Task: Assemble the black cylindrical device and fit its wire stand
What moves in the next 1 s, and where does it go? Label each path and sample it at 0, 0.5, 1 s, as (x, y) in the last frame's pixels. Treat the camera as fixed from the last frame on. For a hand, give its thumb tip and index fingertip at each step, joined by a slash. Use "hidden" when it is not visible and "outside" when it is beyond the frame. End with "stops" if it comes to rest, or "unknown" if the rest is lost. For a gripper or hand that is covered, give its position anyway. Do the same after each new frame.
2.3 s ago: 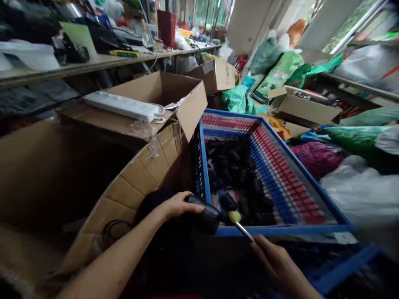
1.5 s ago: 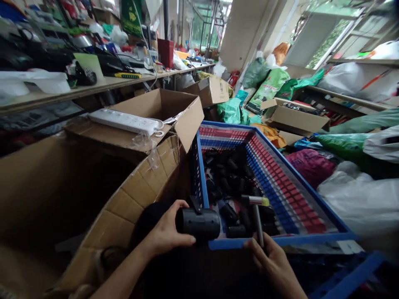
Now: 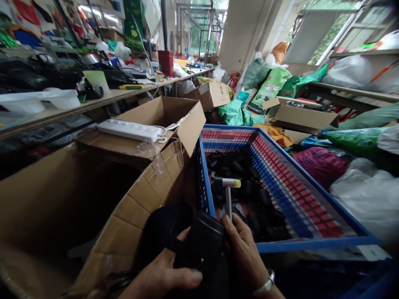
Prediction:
black cylindrical projector with stand and cord: (203, 247) (205, 246) (203, 232)
small mallet with yellow tip: (228, 196) (228, 195) (222, 208)
left hand: (197, 283)/(202, 225) (201, 284)/(198, 224) (201, 245)/(189, 219)
right hand: (224, 217)/(219, 222) (223, 215)/(218, 219) (201, 253)/(217, 221)

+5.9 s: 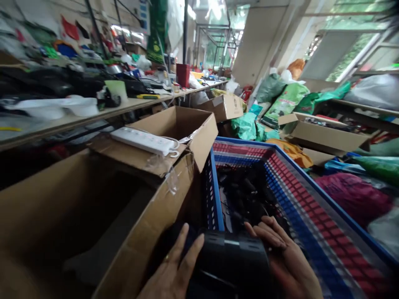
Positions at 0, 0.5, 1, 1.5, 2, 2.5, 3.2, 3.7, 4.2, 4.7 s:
black cylindrical projector with stand and cord: (229, 261) (182, 298) (186, 294) (203, 249) (199, 260) (194, 236) (165, 264) (69, 230) (93, 187) (111, 178)
left hand: (198, 286)/(194, 237) outside/(157, 268) outside outside/(169, 272) outside/(169, 255) (156, 275)/(166, 249) (134, 258)/(137, 234) outside (53, 209)/(45, 201) (73, 201)/(71, 190)
right hand: (265, 218)/(274, 227) outside/(200, 247) unknown

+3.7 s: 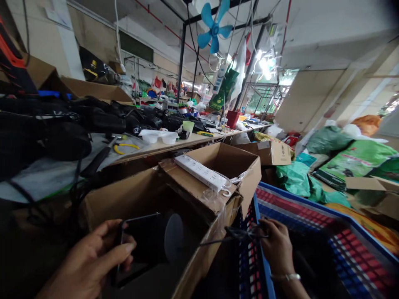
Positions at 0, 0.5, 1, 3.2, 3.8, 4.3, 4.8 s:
black cylindrical projector with stand and cord: (153, 238) (168, 204) (176, 199) (189, 190) (189, 192) (187, 193) (168, 212)
left hand: (140, 242)/(127, 227) (149, 214)/(146, 205) (155, 211)/(157, 202) (154, 205)/(157, 193) (153, 206)/(157, 194) (150, 207)/(152, 196) (154, 223)/(154, 209)
right hand: (255, 227)/(257, 222) (214, 166)/(216, 173) (210, 175)/(210, 175) (209, 176)/(209, 175) (210, 177)/(211, 174) (208, 174)/(211, 175) (208, 190)/(204, 189)

